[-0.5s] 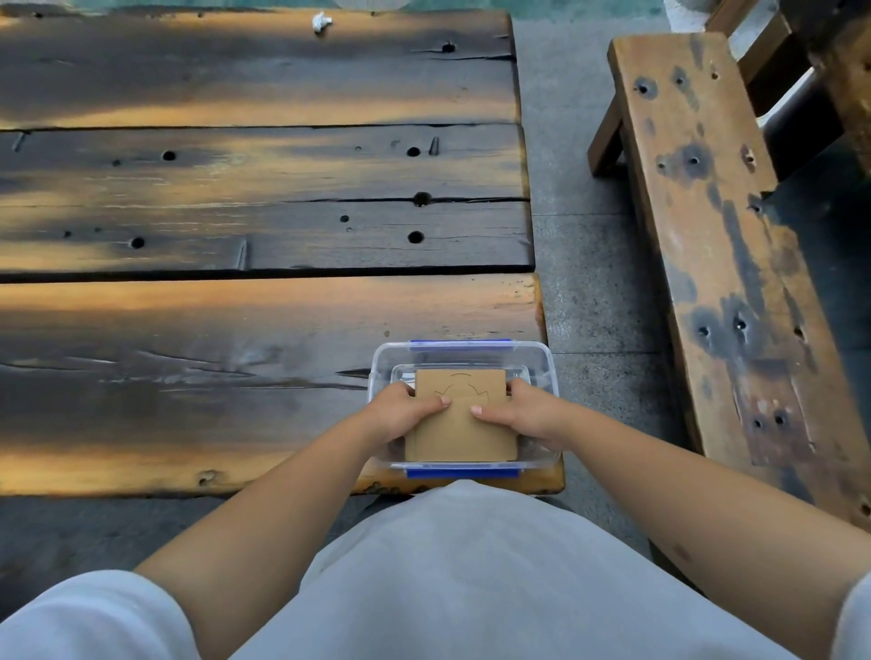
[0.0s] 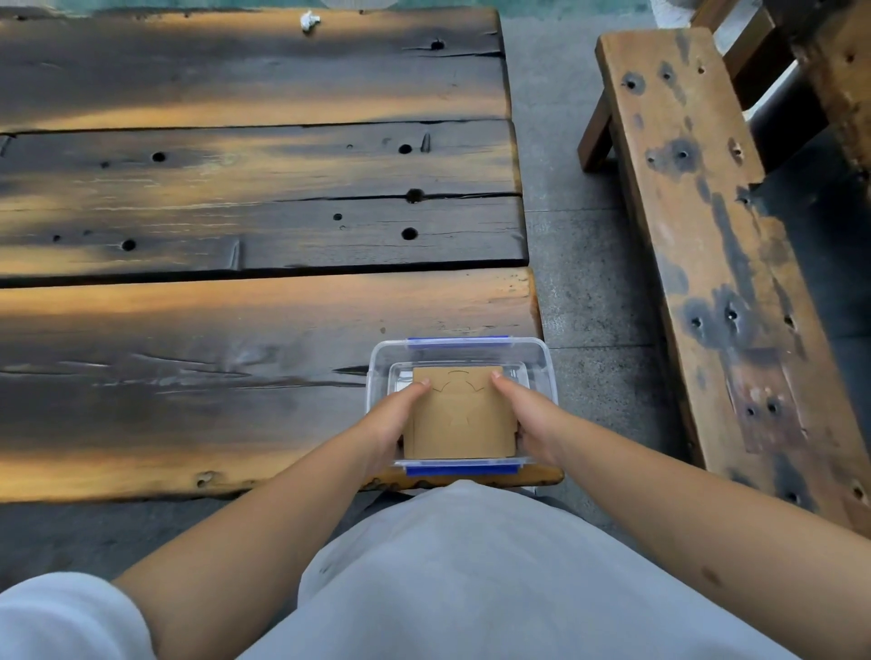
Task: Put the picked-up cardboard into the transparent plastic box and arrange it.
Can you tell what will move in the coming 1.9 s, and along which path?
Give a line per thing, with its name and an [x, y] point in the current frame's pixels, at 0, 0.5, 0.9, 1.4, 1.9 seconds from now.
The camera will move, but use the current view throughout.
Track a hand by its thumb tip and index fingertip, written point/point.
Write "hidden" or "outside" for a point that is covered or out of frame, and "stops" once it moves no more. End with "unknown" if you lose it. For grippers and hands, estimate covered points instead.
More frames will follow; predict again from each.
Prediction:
brown cardboard piece: [460, 412] [472, 412] [472, 411] [471, 411] [465, 379]
transparent plastic box with blue clips: [461, 406] [461, 406] [461, 406] [462, 405] [455, 374]
left hand: [430, 379]/[428, 392] [446, 380]/[446, 395] [445, 381]/[430, 384] [423, 469]/[390, 391] [418, 426]/[385, 359]
right hand: [488, 371]/[480, 390] [490, 364]/[488, 387] [493, 364]/[491, 388] [510, 473]/[560, 387] [508, 428]/[550, 353]

